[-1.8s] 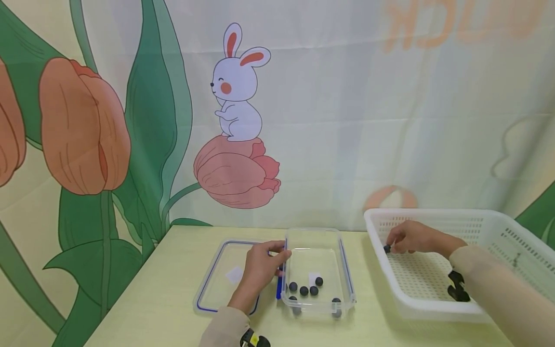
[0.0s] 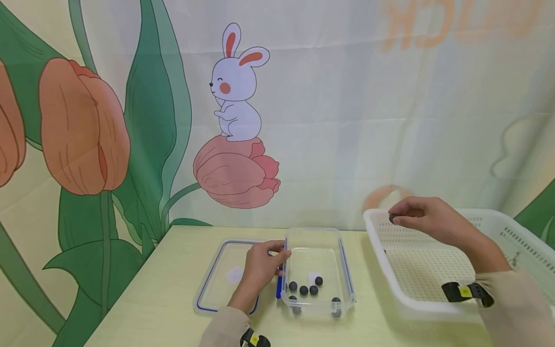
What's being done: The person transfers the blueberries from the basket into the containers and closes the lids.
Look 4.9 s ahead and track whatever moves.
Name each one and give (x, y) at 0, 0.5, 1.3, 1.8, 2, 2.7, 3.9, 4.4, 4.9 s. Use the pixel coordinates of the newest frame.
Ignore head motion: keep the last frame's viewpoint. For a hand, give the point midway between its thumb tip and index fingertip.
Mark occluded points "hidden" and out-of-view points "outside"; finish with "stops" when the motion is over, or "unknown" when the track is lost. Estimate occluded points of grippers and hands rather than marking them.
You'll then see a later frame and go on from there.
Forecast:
dark blueberry: (393, 219) (386, 219) (358, 246) (338, 268) (332, 280) (309, 300) stops
right hand: (383, 216) (378, 218) (351, 241) (331, 263) (324, 273) (324, 276) (376, 215) (382, 221) (379, 237)

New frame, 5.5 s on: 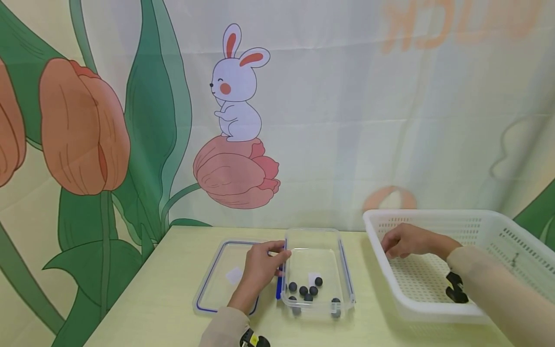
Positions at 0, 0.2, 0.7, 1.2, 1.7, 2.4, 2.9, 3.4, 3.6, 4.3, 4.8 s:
dark blueberry: (387, 248) (388, 246) (391, 242) (392, 224) (384, 212) (362, 230) (351, 245) (333, 266) (330, 274) (311, 312) (311, 312)
left hand: (287, 242) (287, 242) (287, 242) (287, 242) (287, 242) (287, 242) (287, 242) (287, 242) (287, 242) (286, 240) (278, 231)
right hand: (375, 249) (376, 250) (380, 237) (382, 219) (376, 210) (357, 225) (346, 239) (329, 259) (324, 266) (319, 280) (308, 270)

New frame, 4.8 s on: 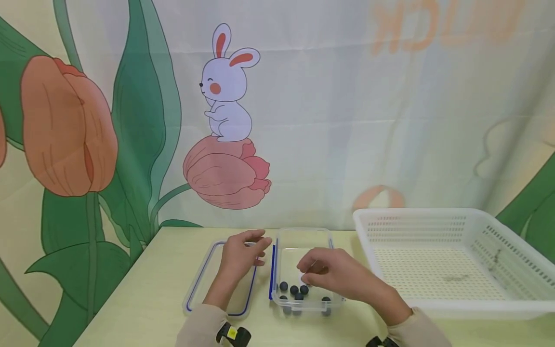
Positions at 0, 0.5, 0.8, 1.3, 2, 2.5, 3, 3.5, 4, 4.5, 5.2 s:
clear plastic lid with blue rim: (224, 277) (224, 277) (224, 277) (224, 277) (214, 278) (217, 255) (242, 244) (277, 237) (293, 229) (300, 217) (305, 234)
left hand: (269, 230) (249, 227) (235, 234) (217, 244) (199, 256) (198, 234) (218, 224) (251, 219) (265, 216) (272, 218) (276, 224)
right hand: (298, 269) (268, 255) (250, 256) (240, 263) (239, 267) (251, 243) (277, 233) (310, 224) (326, 216) (327, 218) (330, 222)

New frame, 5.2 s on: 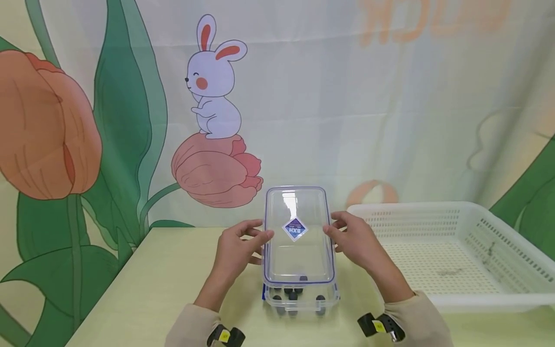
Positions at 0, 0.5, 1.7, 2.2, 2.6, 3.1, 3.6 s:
clear plastic lid with blue rim: (297, 232) (299, 248) (283, 257) stops
left hand: (268, 222) (272, 238) (259, 244) stops
right hand: (323, 219) (321, 240) (308, 244) (309, 245) (310, 247) stops

